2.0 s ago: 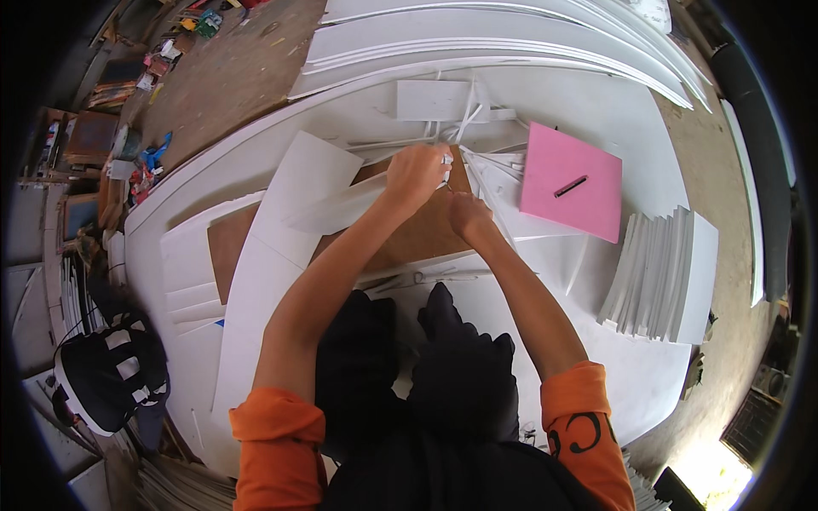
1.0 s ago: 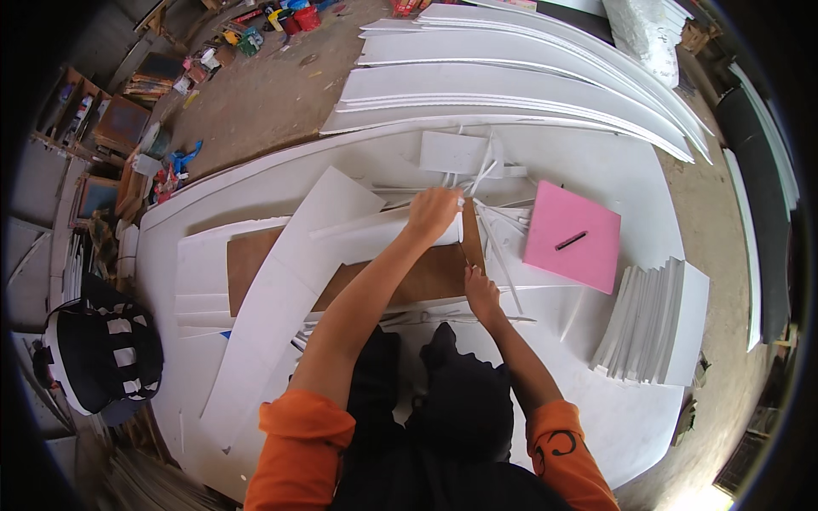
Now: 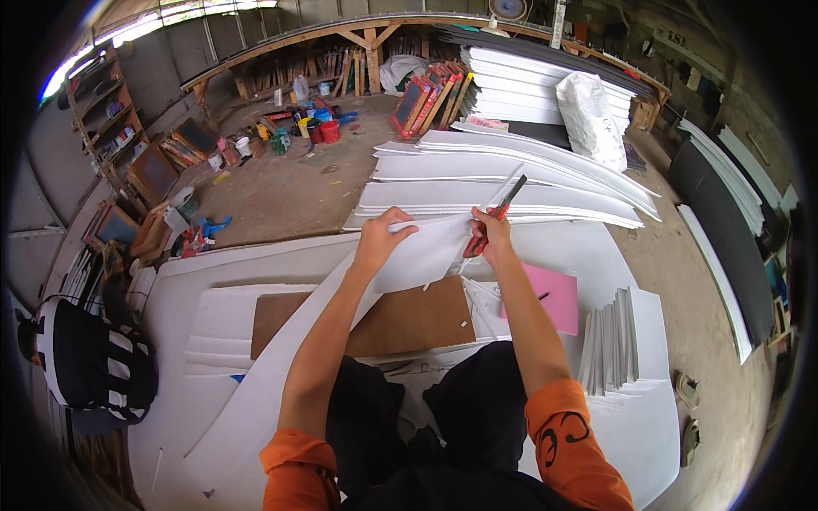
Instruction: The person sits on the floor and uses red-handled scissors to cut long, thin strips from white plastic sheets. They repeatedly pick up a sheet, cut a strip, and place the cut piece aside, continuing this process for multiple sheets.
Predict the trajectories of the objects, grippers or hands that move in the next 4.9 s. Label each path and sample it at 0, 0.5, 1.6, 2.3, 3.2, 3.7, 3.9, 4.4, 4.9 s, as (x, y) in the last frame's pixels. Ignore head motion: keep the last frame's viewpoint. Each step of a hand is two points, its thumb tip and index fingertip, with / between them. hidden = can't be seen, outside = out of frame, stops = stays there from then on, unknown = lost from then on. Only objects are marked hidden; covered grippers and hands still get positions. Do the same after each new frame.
red-handled cutter knife: (493, 217) (474, 240) (450, 299) (419, 218) (465, 248) (467, 267) (461, 267) (455, 265) (453, 267)
rectangular white foam sheet: (418, 252) (429, 345) (435, 344) (432, 268) (401, 280) (410, 279) stops
left hand: (416, 230)/(408, 221) (425, 252)/(423, 248) (433, 302)/(425, 302) (398, 208)/(397, 206) (423, 251)/(424, 237) stops
right hand: (475, 209)/(487, 210) (458, 236)/(463, 238) (443, 300)/(451, 299) (410, 230)/(417, 222) (458, 245)/(462, 258) (463, 255)/(465, 277) (459, 257)/(461, 278) (453, 258)/(456, 280) (452, 259)/(453, 280)

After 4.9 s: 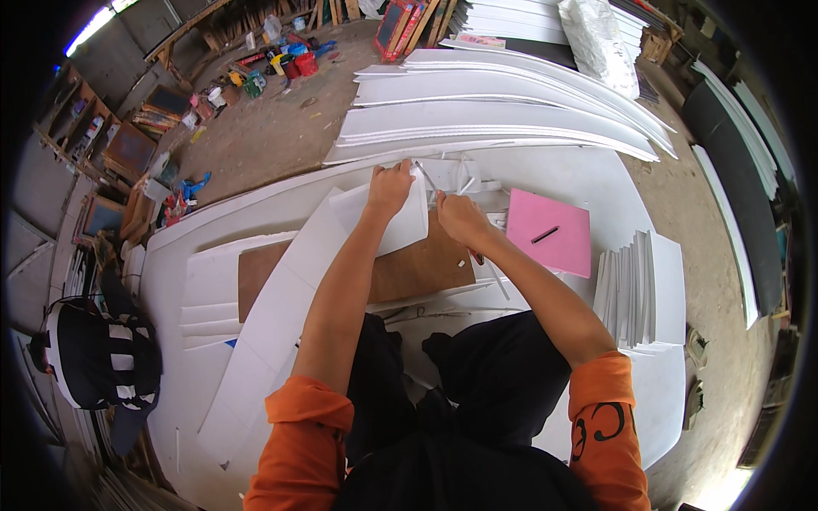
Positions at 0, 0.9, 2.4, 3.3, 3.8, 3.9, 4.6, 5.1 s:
red-handled cutter knife: (444, 202) (440, 201) (443, 209) (443, 211) (447, 217) (445, 217) (446, 223) (451, 226)
left hand: (413, 179)/(405, 170) (412, 178)/(406, 169) (420, 188)/(413, 177) (434, 176)/(429, 172) (428, 173)/(426, 169) (427, 173)/(425, 169) (431, 186)/(423, 177) (432, 187)/(425, 182)
right hand: (440, 193)/(445, 217) (437, 189)/(447, 218) (440, 204)/(441, 219) (435, 197)/(441, 211) (441, 215)/(443, 225) (438, 212)/(441, 221) (440, 217)/(442, 220) (444, 221)/(446, 230)

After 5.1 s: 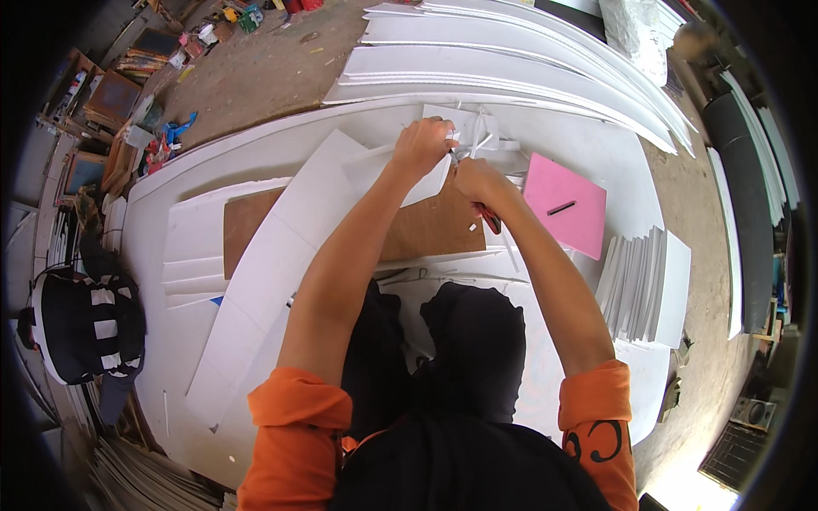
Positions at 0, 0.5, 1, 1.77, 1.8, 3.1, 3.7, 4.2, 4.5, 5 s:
red-handled cutter knife: (473, 190) (467, 193) (468, 201) (466, 203) (467, 203) (462, 211) (449, 211) (445, 217) (449, 213) (511, 154)
rectangular white foam sheet: (401, 174) (400, 173) (396, 173) (396, 174) (396, 174) (391, 176) (389, 178) (385, 178) (399, 177) (394, 153)
thin white foam strip: hidden hidden hidden hidden hidden hidden hidden hidden (465, 161) (431, 112)
left hand: (456, 144)/(448, 136) (456, 154)/(452, 135) (456, 155)/(451, 137) (455, 154)/(453, 134) (454, 154)/(452, 133) (454, 155)/(448, 138) (457, 157)/(451, 143) (454, 156)/(446, 140) (458, 159)/(451, 144) (384, 95)/(371, 90)
right hand: (467, 184)/(466, 193) (457, 174)/(460, 187) (465, 189)/(461, 200) (453, 186)/(464, 198) (454, 187)/(465, 199) (455, 205)/(455, 211) (440, 209)/(446, 209) (444, 215)/(451, 220) (444, 216)/(450, 217) (508, 139)/(501, 148)

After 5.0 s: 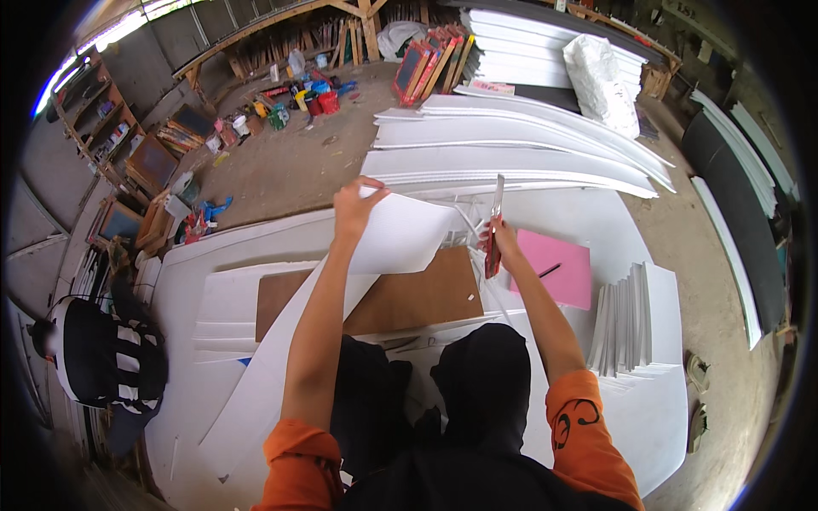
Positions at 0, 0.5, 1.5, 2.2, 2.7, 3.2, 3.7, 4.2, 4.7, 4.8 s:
red-handled cutter knife: (493, 230) (479, 203) (478, 203) (471, 232) (464, 245) (454, 243) (450, 240) (449, 243) (447, 244) (447, 235)
rectangular white foam sheet: (399, 234) (397, 235) (400, 245) (424, 256) (409, 259) stops
thin white foam strip: (415, 198) (407, 196) (558, 291) stops
left hand: (390, 191)/(381, 188) (362, 197)/(356, 196) (353, 202)/(336, 189) (423, 229)/(422, 214) (426, 221)/(421, 215) (426, 215)/(417, 215) (428, 221)/(421, 219) (429, 227)/(423, 220) (432, 229)/(426, 223) (434, 231)/(428, 224)
right hand: (489, 218)/(485, 227) (465, 198)/(472, 201) (461, 205)/(474, 212) (468, 213)/(460, 236) (459, 231)/(470, 258) (447, 234)/(457, 257) (437, 227)/(447, 247) (442, 230)/(451, 250) (440, 228)/(448, 244) (441, 226)/(448, 242)

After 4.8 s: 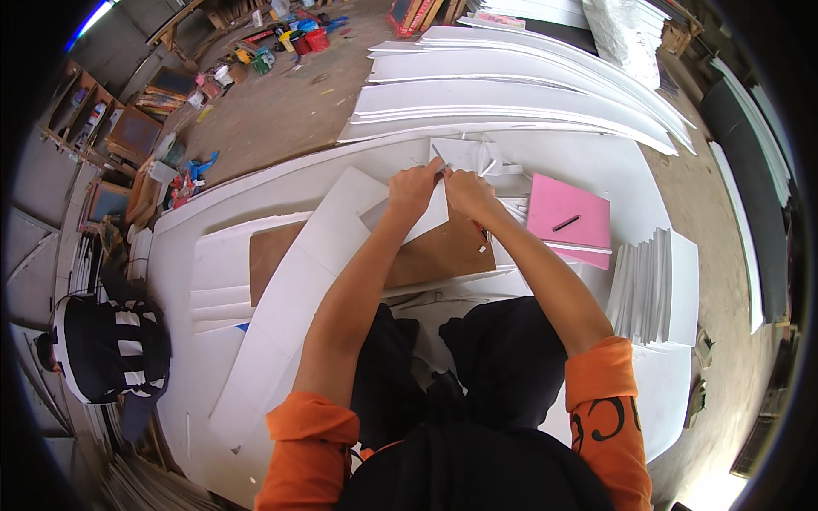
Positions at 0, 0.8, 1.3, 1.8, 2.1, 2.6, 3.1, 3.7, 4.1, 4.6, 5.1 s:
red-handled cutter knife: (456, 183) (457, 200) (467, 195) (454, 213) (463, 222) stops
rectangular white foam sheet: (414, 208) (413, 208) (408, 193) (374, 220) (410, 196) (676, 240) (687, 296) (684, 286) stops
long white foam panel: (281, 298) (281, 298) (281, 298) (281, 298) (281, 298) (281, 298) (281, 298) (281, 298) (281, 298) (307, 285) (308, 285)
left hand: (440, 176)/(433, 168) (436, 177)/(426, 168) (407, 154)/(402, 142) (319, 214)/(316, 215) (344, 183)/(343, 184) (635, 183)/(620, 166) (670, 266)/(668, 231) (495, 203)/(494, 168) (280, 264)/(272, 252) (309, 268)/(293, 250) (308, 255)/(301, 242)
right hand: (448, 171)/(457, 188) (449, 181)/(459, 203) (450, 172)/(464, 187) (452, 212)/(465, 215) (484, 172)/(487, 173) (699, 298)/(697, 290) (671, 339)/(674, 347) (574, 259)/(569, 252) (428, 195)/(430, 192) (387, 237)/(386, 210) (413, 228)/(415, 203)

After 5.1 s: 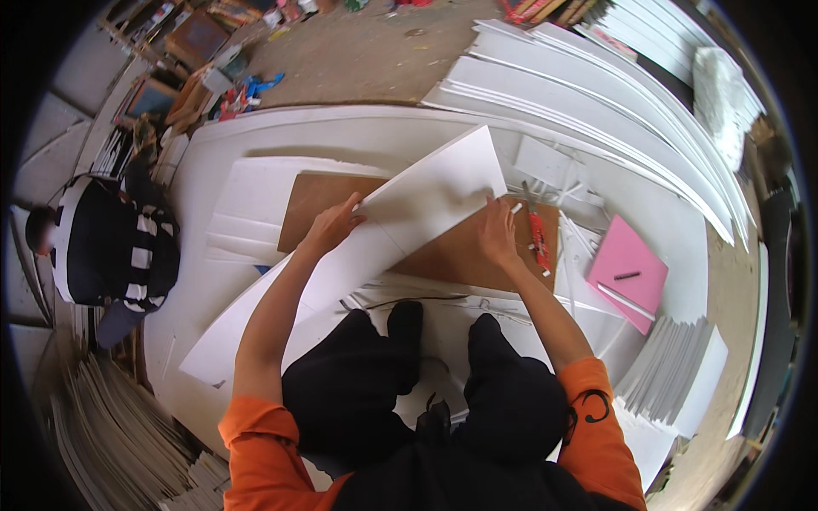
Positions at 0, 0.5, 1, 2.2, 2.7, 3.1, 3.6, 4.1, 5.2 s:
red-handled cutter knife: (537, 230) (540, 230) (584, 264) (529, 224) (521, 237) (518, 234) (510, 205) (516, 225) (511, 222)
long white foam panel: (351, 253) (393, 231) (431, 215) (419, 216) (417, 220) (414, 223) (408, 224) stops
left hand: (361, 219)/(358, 202) (411, 209)/(415, 189) (453, 192)/(455, 175) (492, 190)/(482, 180) (492, 191)/(480, 182) (493, 193)/(482, 183) (490, 195)/(482, 186) (491, 190)/(486, 182) (497, 191)/(502, 182)
right hand: (482, 225)/(494, 200) (527, 241)/(543, 227) (584, 264)/(578, 270) (529, 238)/(532, 245) (520, 247)/(527, 259) (518, 240)/(523, 255) (504, 205)/(512, 210) (513, 227)/(521, 232) (505, 228)/(511, 225)

